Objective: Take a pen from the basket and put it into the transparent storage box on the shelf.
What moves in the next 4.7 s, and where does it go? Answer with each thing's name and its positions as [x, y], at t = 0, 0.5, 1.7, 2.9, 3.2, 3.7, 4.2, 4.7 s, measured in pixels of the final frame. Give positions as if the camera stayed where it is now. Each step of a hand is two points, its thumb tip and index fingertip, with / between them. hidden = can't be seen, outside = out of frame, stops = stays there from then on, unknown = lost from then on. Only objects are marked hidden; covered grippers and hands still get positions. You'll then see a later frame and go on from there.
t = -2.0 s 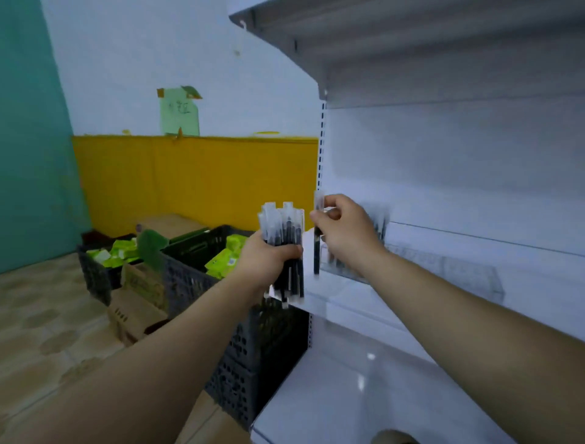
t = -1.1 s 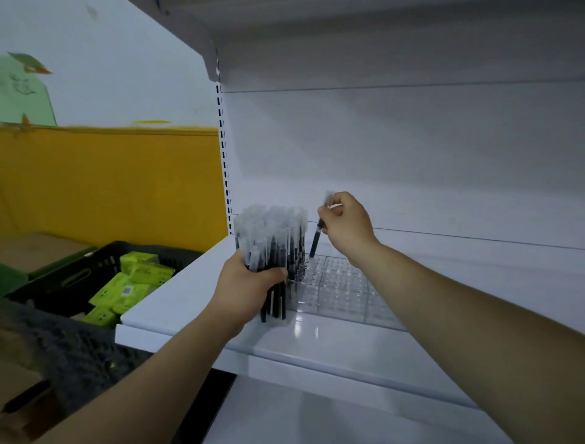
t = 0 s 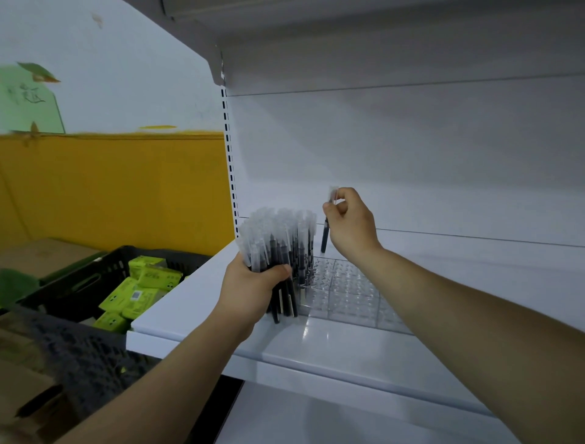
bunch of black pens with clear caps: [271, 266] [270, 268] [266, 265] [283, 267] [267, 267] [267, 267] [278, 266] [262, 266]
black pen with clear cap: [328, 222] [322, 244] [322, 239] hidden hidden hidden hidden hidden
black pen with clear cap: hidden hidden hidden [307, 259] [332, 227] [320, 246] hidden hidden
black pen with clear cap: hidden hidden hidden hidden hidden hidden [304, 255] [332, 229]
left hand: [289, 265]/[283, 245] [286, 266]/[280, 244] [288, 264]/[279, 244] [308, 258]/[303, 244] [285, 262]/[281, 254] [285, 262]/[286, 259] [300, 260]/[301, 255] [276, 262]/[278, 255]
right hand: [328, 200]/[328, 198] [320, 223]/[320, 225] [338, 195]/[337, 196] [305, 213]/[301, 228] [344, 185]/[336, 196] [322, 213]/[319, 217] [304, 214]/[301, 230] [335, 193]/[338, 199]

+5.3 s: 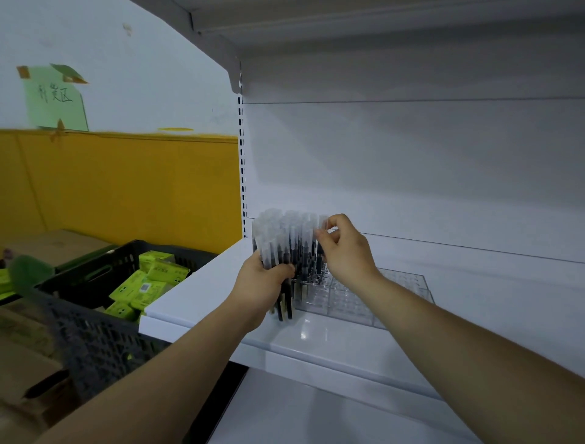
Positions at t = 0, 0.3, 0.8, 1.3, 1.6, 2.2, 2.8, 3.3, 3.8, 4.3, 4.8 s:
bunch of black pens with clear caps: [276, 267] [276, 266] [271, 267] [270, 269] [269, 276] [280, 276] [273, 278] [273, 279] [281, 278] [285, 274] [284, 274]
black pen with clear cap: hidden hidden [327, 238] [325, 240] [319, 257] hidden hidden hidden hidden hidden hidden
black pen with clear cap: hidden hidden hidden hidden hidden [312, 258] [324, 241] [323, 260] hidden hidden hidden
black pen with clear cap: hidden hidden hidden hidden hidden hidden hidden hidden hidden [353, 230] [341, 237]
left hand: [290, 266]/[293, 249] [295, 260]/[297, 245] [288, 258]/[289, 249] [281, 263]/[286, 254] [280, 266]/[287, 261] [297, 264]/[304, 253] [288, 268]/[291, 260] [292, 268]/[296, 259] [297, 266]/[303, 258] [302, 258]/[307, 254] [297, 269]/[307, 257]
right hand: [317, 226]/[322, 230] [321, 224]/[324, 226] [337, 198]/[329, 203] [332, 205]/[328, 206] [320, 231]/[322, 231] [318, 224]/[316, 229] [335, 208]/[336, 212] [324, 230]/[326, 232] [318, 230]/[319, 235] [371, 192]/[367, 200] [349, 208]/[348, 213]

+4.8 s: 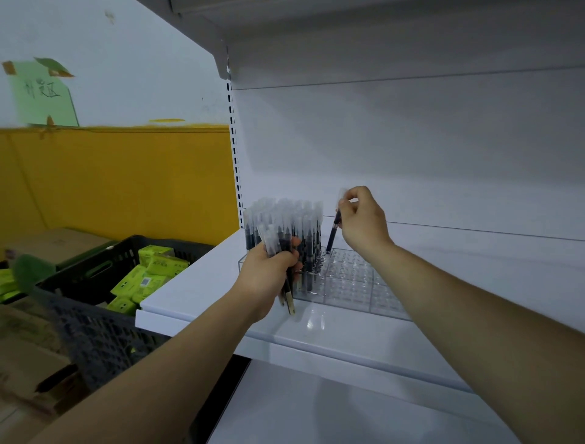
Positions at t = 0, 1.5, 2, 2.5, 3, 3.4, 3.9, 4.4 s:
black pen with clear cap: hidden hidden hidden [340, 217] [328, 223] [325, 241] hidden hidden
black pen with clear cap: hidden hidden hidden hidden hidden hidden [306, 270] [332, 228]
left hand: [291, 258]/[300, 246] [282, 249]/[290, 247] [291, 244]/[300, 241] [286, 240]/[295, 241] [288, 252]/[296, 247] [284, 249]/[289, 243] [300, 246]/[315, 245] [285, 247]/[286, 251]
right hand: [343, 193]/[342, 199] [331, 206]/[332, 207] [320, 208]/[321, 217] [347, 181]/[354, 188] [325, 195]/[332, 199] [323, 221]/[331, 227] [304, 223]/[305, 228] [332, 196]/[339, 200]

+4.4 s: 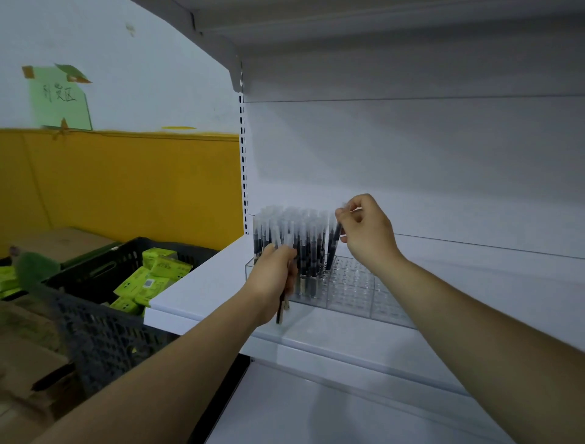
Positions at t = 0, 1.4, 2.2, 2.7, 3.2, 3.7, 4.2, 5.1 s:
black pen with clear cap: hidden [340, 233] [327, 253] hidden hidden hidden hidden hidden
black pen with clear cap: hidden hidden [298, 276] [335, 244] [332, 239] [325, 265] hidden hidden
left hand: [292, 252]/[292, 256] [288, 255]/[297, 253] [300, 264]/[299, 256] [316, 294]/[311, 279] [308, 331]/[302, 309] [306, 332]/[302, 309] [285, 326]/[274, 293] outside
right hand: [338, 206]/[344, 210] [346, 200]/[342, 205] [323, 231]/[329, 229] [339, 209]/[336, 227] [335, 207]/[329, 216] [323, 241]/[328, 246] [307, 245]/[320, 223] outside/[43, 427]

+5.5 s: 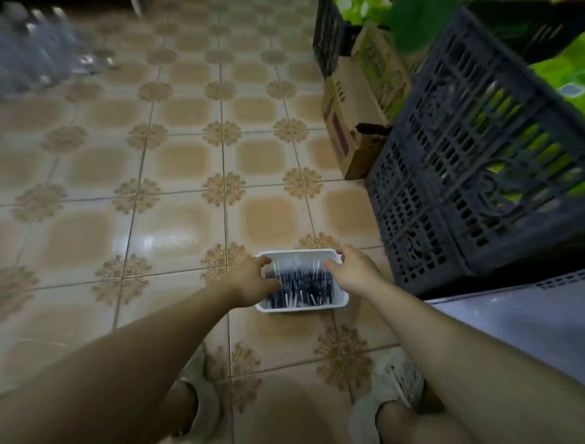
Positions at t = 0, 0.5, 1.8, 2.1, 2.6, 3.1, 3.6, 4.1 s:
bunch of black pens with clear caps: hidden [292, 279] [293, 283] [291, 283] [291, 277] [288, 274] [304, 253] [421, 204]
left hand: [281, 279]/[267, 255] [292, 286]/[274, 270] [296, 282]/[283, 281] [295, 281]/[288, 278] [292, 276]/[293, 270] [293, 276]/[294, 268] [314, 256]/[317, 247] [434, 214]/[457, 203]
right hand: [324, 256]/[337, 242] [308, 276]/[323, 265] [306, 280]/[307, 264] [298, 277]/[300, 271] [299, 274]/[296, 268] [299, 271]/[295, 268] [318, 246]/[314, 243] [490, 174]/[473, 184]

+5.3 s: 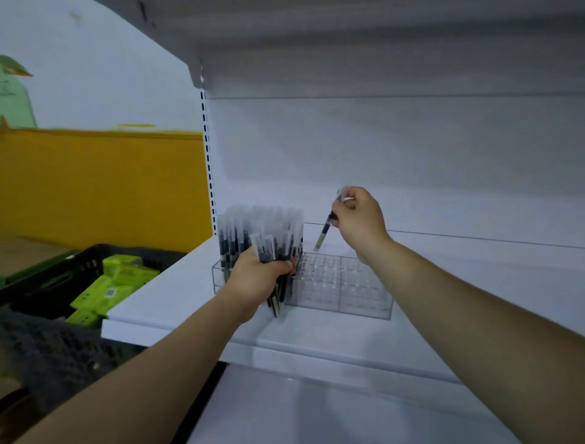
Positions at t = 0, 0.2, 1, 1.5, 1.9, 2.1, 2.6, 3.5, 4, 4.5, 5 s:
black pen with clear cap: [330, 220] [323, 223] [307, 236] [307, 243] [307, 243] [307, 243] hidden hidden hidden hidden hidden
black pen with clear cap: hidden hidden hidden hidden [314, 248] [322, 222] [310, 237] hidden hidden hidden hidden
black pen with clear cap: hidden hidden hidden hidden hidden hidden hidden [319, 227] [312, 231] [308, 247] hidden
right hand: [335, 201]/[334, 196] [327, 208]/[325, 204] [307, 208]/[307, 221] [305, 220]/[297, 228] [311, 213]/[315, 204] [331, 192]/[337, 184] [312, 215]/[315, 209] [334, 187]/[330, 193] [320, 194]/[315, 198] [307, 222]/[311, 223] [296, 224]/[296, 232]

